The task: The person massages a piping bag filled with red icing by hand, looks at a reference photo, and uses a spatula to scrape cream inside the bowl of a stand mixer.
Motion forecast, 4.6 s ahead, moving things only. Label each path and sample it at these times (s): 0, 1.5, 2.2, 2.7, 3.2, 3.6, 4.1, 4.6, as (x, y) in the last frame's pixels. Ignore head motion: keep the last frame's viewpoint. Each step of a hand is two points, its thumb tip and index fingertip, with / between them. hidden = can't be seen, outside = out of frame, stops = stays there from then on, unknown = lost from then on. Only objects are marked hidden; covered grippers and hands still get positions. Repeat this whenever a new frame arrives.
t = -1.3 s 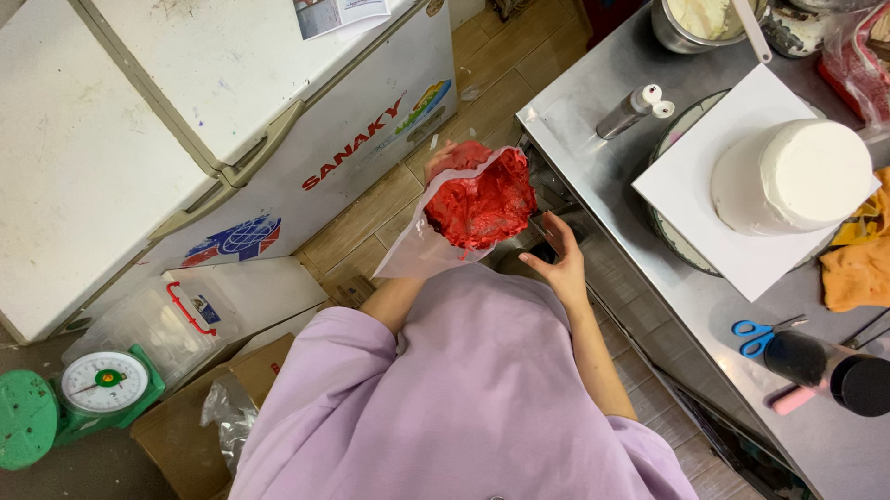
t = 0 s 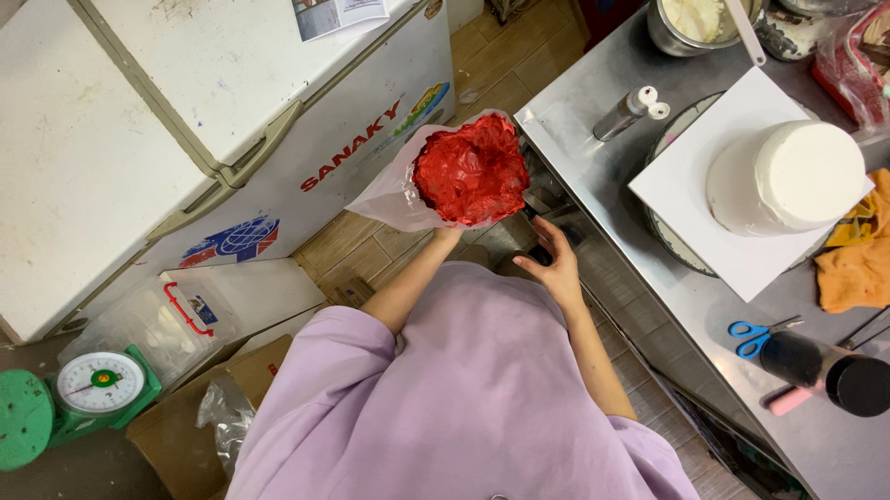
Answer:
piping bag of red icing: (466, 175) (722, 296) outside outside outside outside outside outside
left hand: (461, 189)/(468, 165) (656, 238)/(660, 204) outside (752, 421)/(779, 403) (763, 443)/(799, 407) (773, 461)/(810, 413) (778, 482)/(862, 416) (732, 455)/(783, 394)
right hand: (516, 260)/(538, 218) (662, 292)/(683, 259) outside/(868, 444) outside outside (889, 392)/outside outside outside

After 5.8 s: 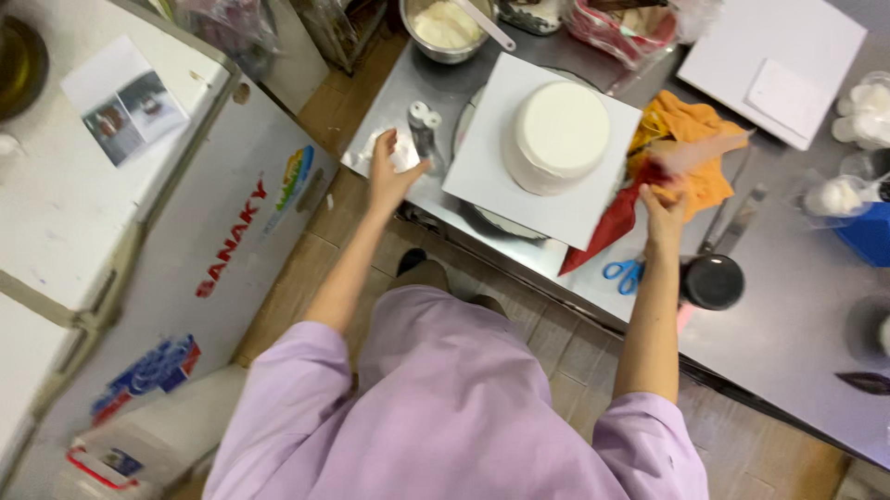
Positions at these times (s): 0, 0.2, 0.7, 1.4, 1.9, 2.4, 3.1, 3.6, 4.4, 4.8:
piping bag of red icing: (629, 201) (655, 22) stops
pair of small white-capped bottles: (424, 131) (415, 117) (433, 70) outside outside hidden hidden hidden hidden hidden
left hand: (430, 163)/(394, 128) (445, 131)/(403, 89) (383, 67)/outside outside outside outside outside (377, 456)/(375, 445) (372, 167)/(373, 116) (414, 101)/(417, 80)
right hand: (644, 184)/(673, 174) (651, 207)/(687, 206) (592, 307)/(618, 305) outside outside outside outside (389, 442)/(365, 442) (380, 85)/(321, 100) (457, 151)/(438, 159)

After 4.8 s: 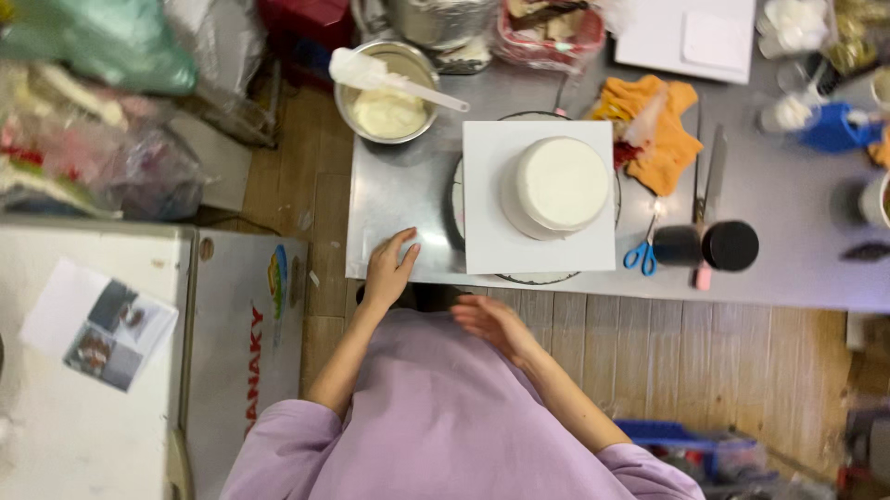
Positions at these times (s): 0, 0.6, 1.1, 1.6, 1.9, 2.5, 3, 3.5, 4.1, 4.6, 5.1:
white spatula: (394, 83) (394, 83) (394, 83) (394, 83) (394, 83) (390, 108) (406, 84) (450, 37) (483, 62) (441, 31) (467, 30)
left hand: (420, 249)/(411, 227) (468, 277)/(468, 263) (251, 460)/(209, 474) outside (268, 480)/(244, 451) (363, 344)/(348, 308) (334, 306)/(328, 273) (321, 287)/(321, 255) (311, 274)/(315, 242) stops
right hand: (489, 290)/(463, 292) (488, 301)/(471, 301) (353, 353)/(352, 343) (308, 464)/(293, 441) (328, 379)/(325, 351) (429, 129)/(431, 108) (481, 106)/(462, 89) (495, 59)/(495, 60) (544, 105)/(526, 83) (488, 54)/(487, 55) (520, 70)/(515, 62)

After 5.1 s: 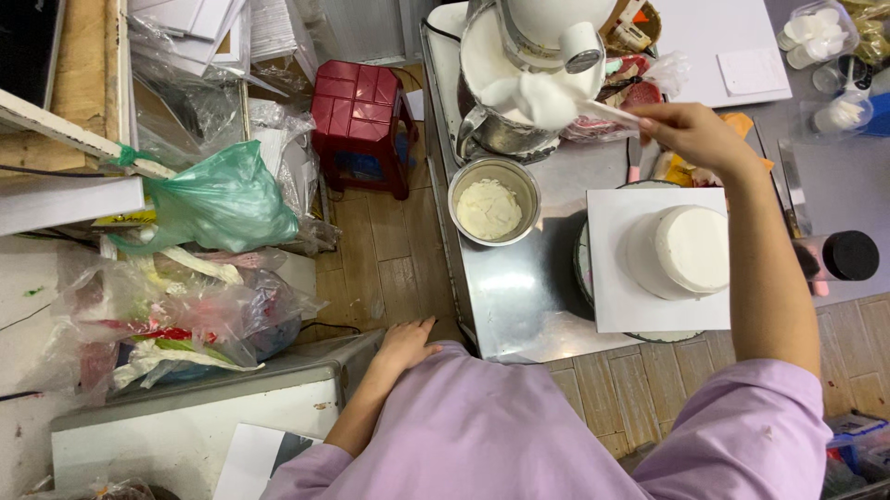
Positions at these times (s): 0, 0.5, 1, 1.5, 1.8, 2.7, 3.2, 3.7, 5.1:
white spatula: (584, 107) (572, 119) (556, 83) (537, 94) (529, 106) (590, 156) (540, 226) (560, 207) hidden
small steel bowl of cream: (494, 201) (494, 201) (494, 201) (494, 201) (494, 201) (494, 201) (498, 195) (509, 194) (502, 249)
left hand: (440, 350)/(431, 316) (442, 350)/(434, 317) (442, 352)/(434, 319) (440, 356)/(431, 327) (440, 352)/(432, 322) (460, 335)/(457, 295) (484, 243)/(461, 221) (477, 221)/(477, 223) (447, 308)/(443, 301)
right hand: (638, 126)/(625, 116) (628, 160)/(598, 136) (606, 103)/(594, 84) (536, 113)/(536, 113) (569, 123)/(561, 118) (608, 187)/(595, 187) (577, 241)/(573, 232) (593, 224)/(589, 211) unknown

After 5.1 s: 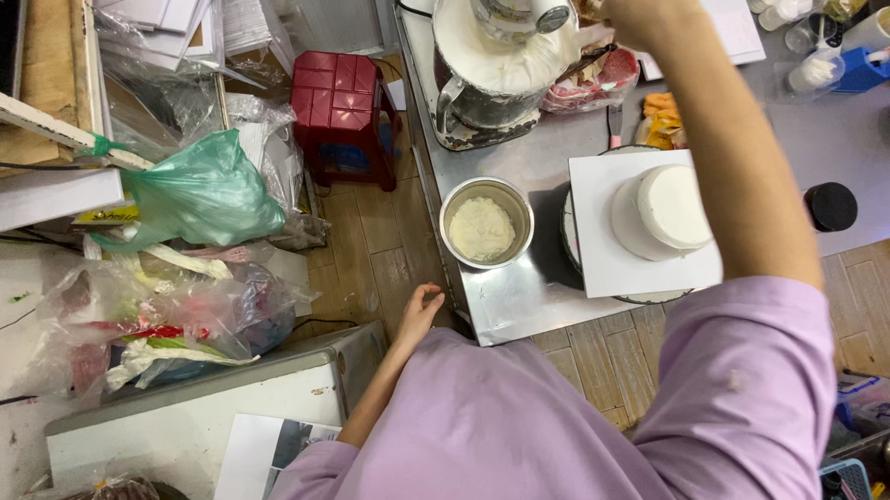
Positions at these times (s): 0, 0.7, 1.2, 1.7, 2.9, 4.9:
white spatula: hidden (546, 94) (579, 102) (529, 82) (533, 77) (584, 58)
left hand: (442, 295)/(437, 288) (450, 298)/(446, 290) (449, 301)/(446, 294) (454, 307)/(450, 298) (449, 322)/(445, 307) (471, 270)/(456, 217)

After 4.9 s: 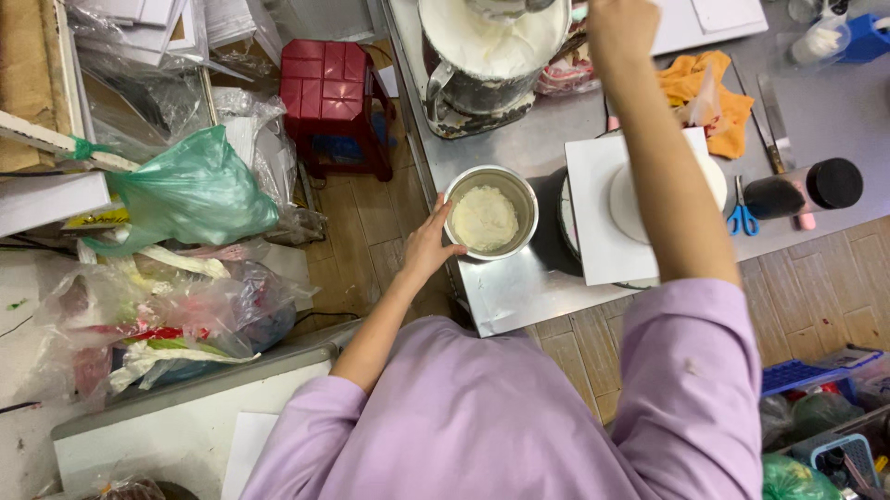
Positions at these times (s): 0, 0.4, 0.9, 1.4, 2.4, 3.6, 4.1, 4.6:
white spatula: (573, 31) (573, 35) (566, 64) (620, 22) (329, 171) (338, 187) (344, 190) (349, 208)
left hand: (465, 253)/(448, 200) (468, 253)/(449, 199) (467, 251)/(450, 197) (467, 252)/(449, 198) (398, 191)/(428, 196) (390, 202)/(419, 210) (390, 204)/(419, 212) (402, 217)/(427, 225)
right hand: (599, 3)/(599, 4) (612, 18)/(610, 17) (611, 58)/(625, 70) (673, 46)/(671, 28) outside outside outside outside

